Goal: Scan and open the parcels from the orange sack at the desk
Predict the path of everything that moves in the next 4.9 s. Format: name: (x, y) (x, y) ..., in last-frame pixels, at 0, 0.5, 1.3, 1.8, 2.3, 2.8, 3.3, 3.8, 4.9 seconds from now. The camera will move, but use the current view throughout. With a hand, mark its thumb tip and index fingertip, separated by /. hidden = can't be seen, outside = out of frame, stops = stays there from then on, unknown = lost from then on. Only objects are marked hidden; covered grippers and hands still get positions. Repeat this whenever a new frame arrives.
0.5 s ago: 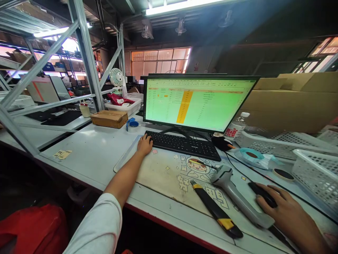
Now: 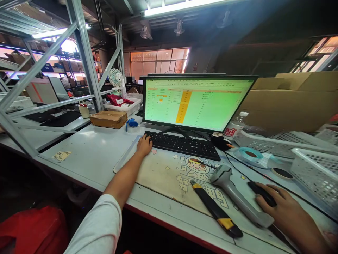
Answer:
left hand: (151, 141)/(150, 138) (151, 141)/(150, 138) (150, 141)/(150, 138) (150, 141)/(150, 138) (150, 142)/(150, 138) (151, 141)/(150, 138) (158, 147)/(156, 140) stops

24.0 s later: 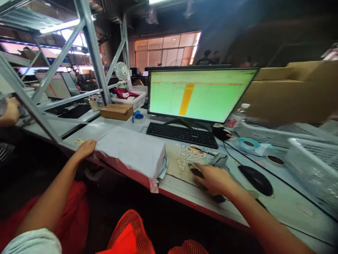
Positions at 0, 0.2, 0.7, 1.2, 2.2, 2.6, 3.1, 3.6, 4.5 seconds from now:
black and yellow utility knife: (206, 182) (203, 171) (118, 133) (217, 183) hidden hidden hidden hidden hidden
white plastic mailer parcel: hidden (136, 157) (134, 158) (143, 161) (139, 164) (135, 168) (135, 175) (135, 172) (132, 174)
right hand: (194, 173)/(192, 164) (203, 173)/(198, 162) (119, 132)/(120, 134) (225, 187)/(211, 173) (130, 142)/(130, 135) stops

